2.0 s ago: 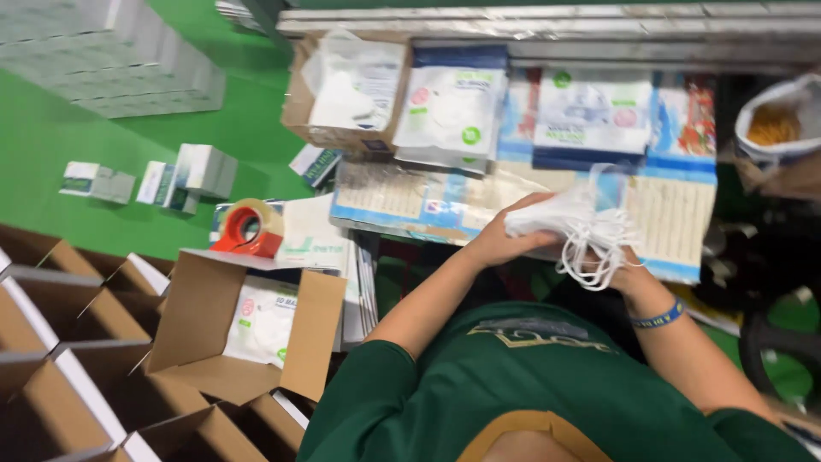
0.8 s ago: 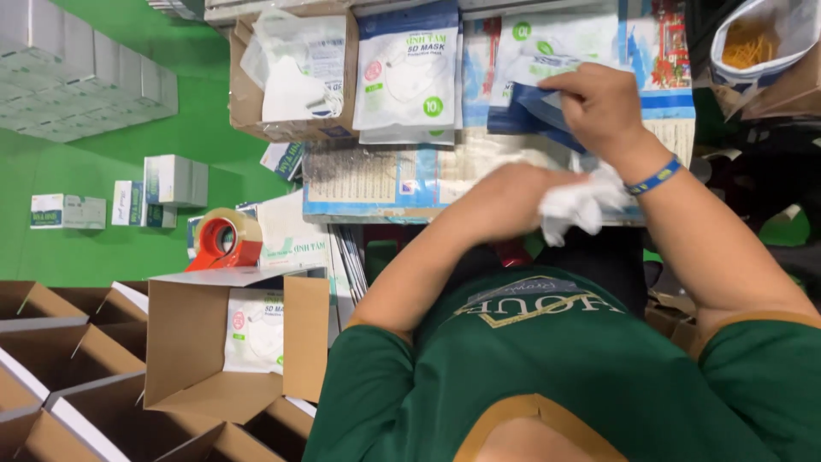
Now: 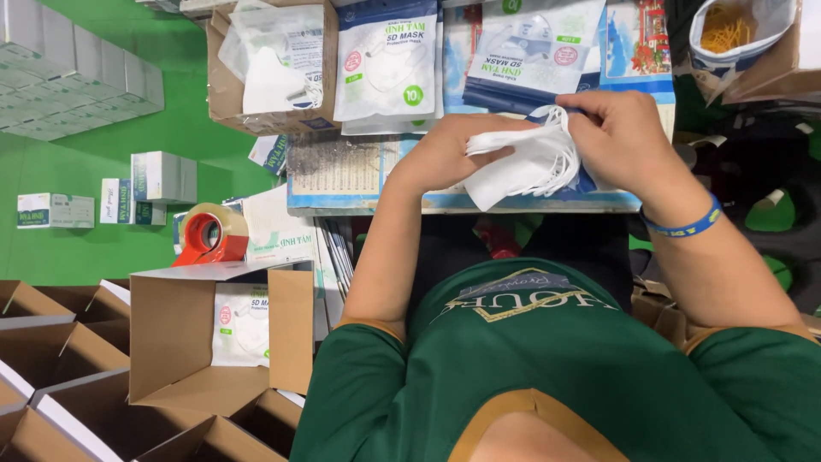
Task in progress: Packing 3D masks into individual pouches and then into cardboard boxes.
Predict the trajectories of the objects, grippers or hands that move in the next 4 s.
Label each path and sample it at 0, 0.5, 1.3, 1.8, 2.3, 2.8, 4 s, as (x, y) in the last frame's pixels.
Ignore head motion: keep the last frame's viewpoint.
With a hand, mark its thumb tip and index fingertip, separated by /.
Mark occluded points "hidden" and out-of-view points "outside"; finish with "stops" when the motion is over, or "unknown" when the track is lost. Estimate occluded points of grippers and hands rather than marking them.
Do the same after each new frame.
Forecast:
bunch of white masks: (523, 159) (481, 147) hidden hidden hidden hidden hidden
mask pouch with blue top: (584, 160) (567, 120) (531, 252) (473, 153) (381, 58) hidden hidden
stack of blue-and-white mask pouches: (387, 64) (387, 64) (387, 64) (387, 64) (385, 62) (445, 116) (207, 357)
left hand: (512, 154)/(531, 123) (501, 146)/(498, 137) (520, 241)/(527, 222) (443, 123)/(417, 102) (397, 66)/(367, 38) (442, 158)/(374, 83) (199, 365)/(195, 346)
right hand: (575, 118)/(564, 100) (499, 167)/(503, 118) (543, 221)/(534, 211) (513, 87)/(530, 103) (396, 33)/(399, 40) (464, 154)/(450, 114) (425, 275)/(386, 265)

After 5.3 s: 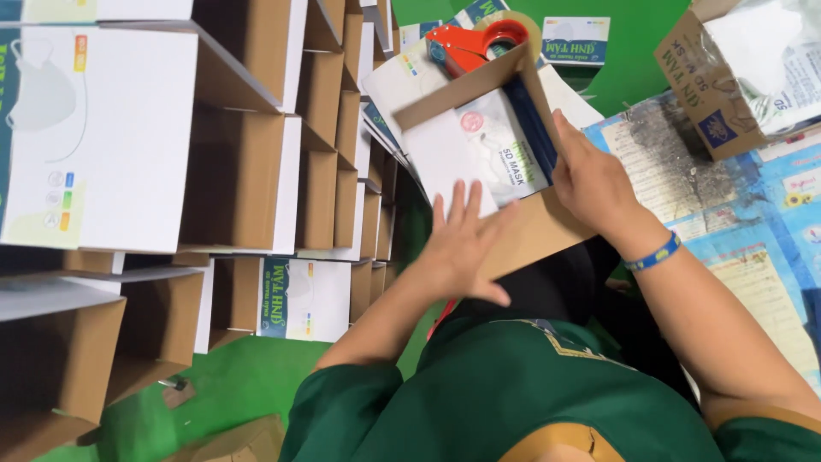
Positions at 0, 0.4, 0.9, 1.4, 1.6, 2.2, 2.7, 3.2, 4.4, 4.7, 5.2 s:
white cardboard box with brown interior: (488, 160) (492, 159) (500, 178) (501, 181) (492, 179) (508, 168) (518, 181) (518, 174) (508, 204) stops
red tape dispenser: (481, 45) (481, 45) (481, 45) (481, 45) (481, 45) (481, 45) (481, 45) (540, 109) (588, 186) (590, 189) (577, 191)
left hand: (501, 294)/(507, 197) (478, 286)/(515, 213) (508, 189)/(523, 151) (499, 192)/(493, 173) (494, 271)/(498, 210) (478, 221)/(422, 171) (479, 212)/(469, 179) (478, 195)/(474, 164) (488, 153)/(499, 161) (448, 147)/(462, 155) (470, 184)/(456, 170)
right hand: (562, 168)/(556, 111) (566, 179)/(550, 118) (578, 190)/(567, 132) (520, 225)/(525, 169) (517, 216)/(520, 181) (512, 138)/(543, 84) (523, 146)/(536, 138) (550, 94)/(567, 100) (599, 182)/(619, 177) (591, 184)/(630, 184) (555, 181)/(616, 186)

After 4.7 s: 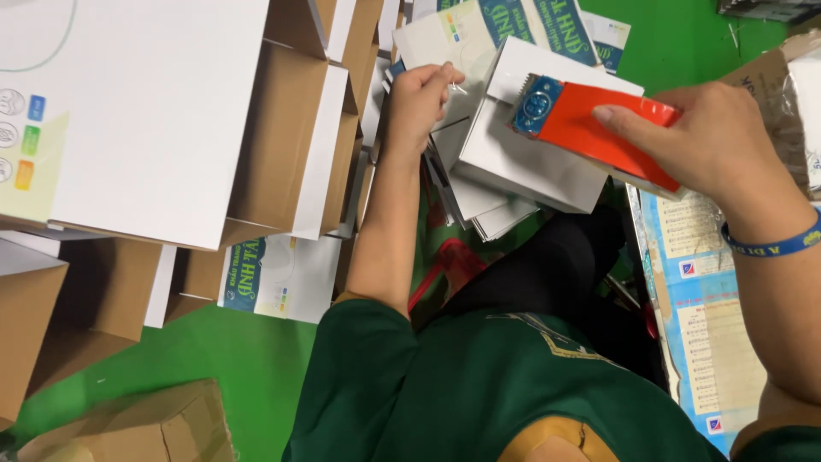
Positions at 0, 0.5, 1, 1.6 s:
red tape dispenser: (600, 131) (590, 127) (596, 120) (673, 180)
left hand: (449, 71)/(462, 82) (464, 120)/(449, 103) (475, 124)/(462, 64) (448, 122)/(434, 63)
right hand: (611, 123)/(648, 126) (572, 117)/(633, 128) (585, 125)/(638, 143) (662, 161)/(707, 179)

